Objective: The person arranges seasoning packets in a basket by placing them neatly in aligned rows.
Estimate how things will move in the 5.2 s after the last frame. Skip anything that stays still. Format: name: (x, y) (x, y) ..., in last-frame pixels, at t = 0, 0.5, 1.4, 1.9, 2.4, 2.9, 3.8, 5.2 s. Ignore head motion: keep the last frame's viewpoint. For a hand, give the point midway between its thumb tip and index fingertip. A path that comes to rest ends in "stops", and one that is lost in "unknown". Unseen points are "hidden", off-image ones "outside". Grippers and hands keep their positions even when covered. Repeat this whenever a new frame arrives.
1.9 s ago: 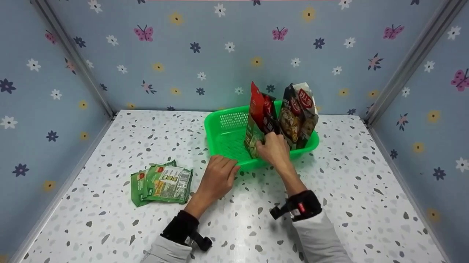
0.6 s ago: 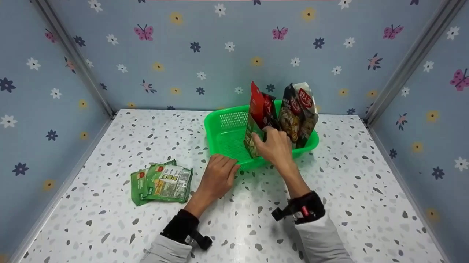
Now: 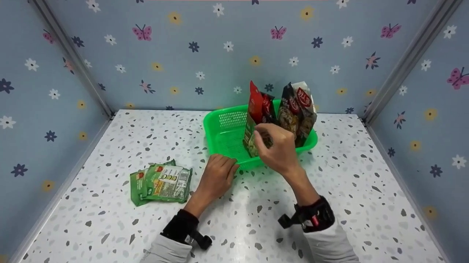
left hand: (234, 161) (233, 160) (234, 160) (234, 160) (234, 160) (219, 148) (186, 139) (168, 156)
right hand: (249, 128) (232, 152) (235, 161) stops

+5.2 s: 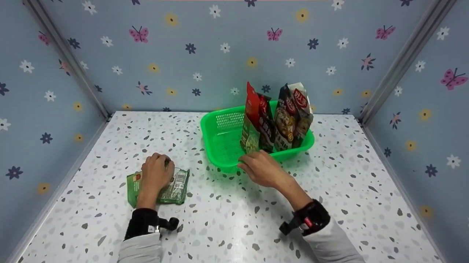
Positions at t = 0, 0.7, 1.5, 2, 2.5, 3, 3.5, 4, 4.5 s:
yellow and green corn soup packet: (165, 185) (166, 185) (168, 186) (171, 184) (176, 173) (186, 166) (208, 172) (221, 176) (223, 165)
left hand: (166, 158) (165, 158) (167, 162) (169, 161) (172, 151) (179, 146) (206, 151) (219, 157) (217, 144)
right hand: (233, 161) (233, 161) (233, 162) (233, 161) (232, 161) (230, 155) (222, 161) (222, 168) (226, 161)

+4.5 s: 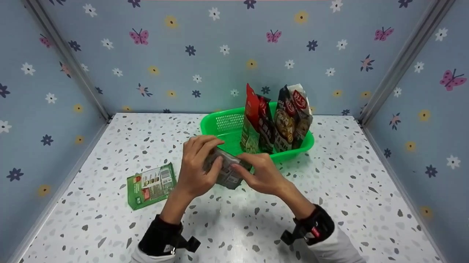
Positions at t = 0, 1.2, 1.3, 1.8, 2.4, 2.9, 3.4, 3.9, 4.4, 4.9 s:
yellow and green corn soup packet: (223, 167) (223, 158) (224, 156) (232, 142) (236, 136) (234, 135) (231, 132) (228, 130) (238, 137) (238, 139)
left hand: (217, 145) (210, 136) (207, 134) (206, 133) (229, 147) (226, 145) (221, 143) (214, 140) (218, 142) (224, 147)
right hand: (226, 162) (228, 158) (230, 155) (243, 144) (250, 141) (248, 141) (248, 135) (246, 135) (240, 140) (242, 140)

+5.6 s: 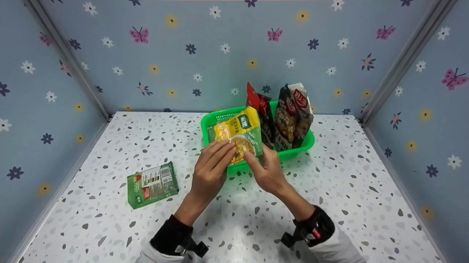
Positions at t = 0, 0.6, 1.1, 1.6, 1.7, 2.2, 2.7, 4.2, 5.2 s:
yellow and green corn soup packet: (237, 136) (241, 134) (247, 133) (245, 137) (243, 139) (242, 142) (240, 145) (259, 130) (245, 136)
left hand: (228, 147) (231, 150) (215, 139) (214, 135) (215, 136) (217, 139) (217, 141) (225, 163) (229, 166)
right hand: (239, 144) (251, 145) (258, 137) (257, 139) (257, 139) (250, 140) (242, 151) (256, 137) (244, 144)

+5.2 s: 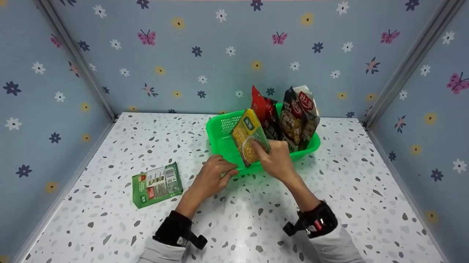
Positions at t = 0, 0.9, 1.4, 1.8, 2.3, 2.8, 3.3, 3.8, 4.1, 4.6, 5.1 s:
right hand: (248, 146) (245, 149) (245, 150) (246, 148) (248, 147) (251, 146) (251, 146) (255, 144) (256, 143) (257, 133) (242, 149)

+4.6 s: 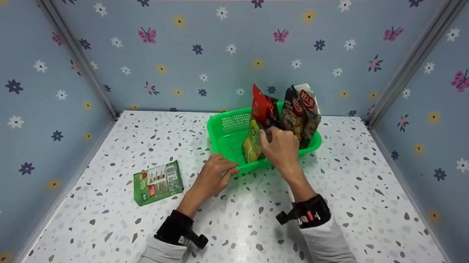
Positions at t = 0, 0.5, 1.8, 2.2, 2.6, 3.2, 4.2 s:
left hand: (234, 165) (235, 165) (234, 165) (234, 165) (235, 165) (232, 160) (162, 152)
right hand: (257, 131) (242, 148) (239, 164) stops

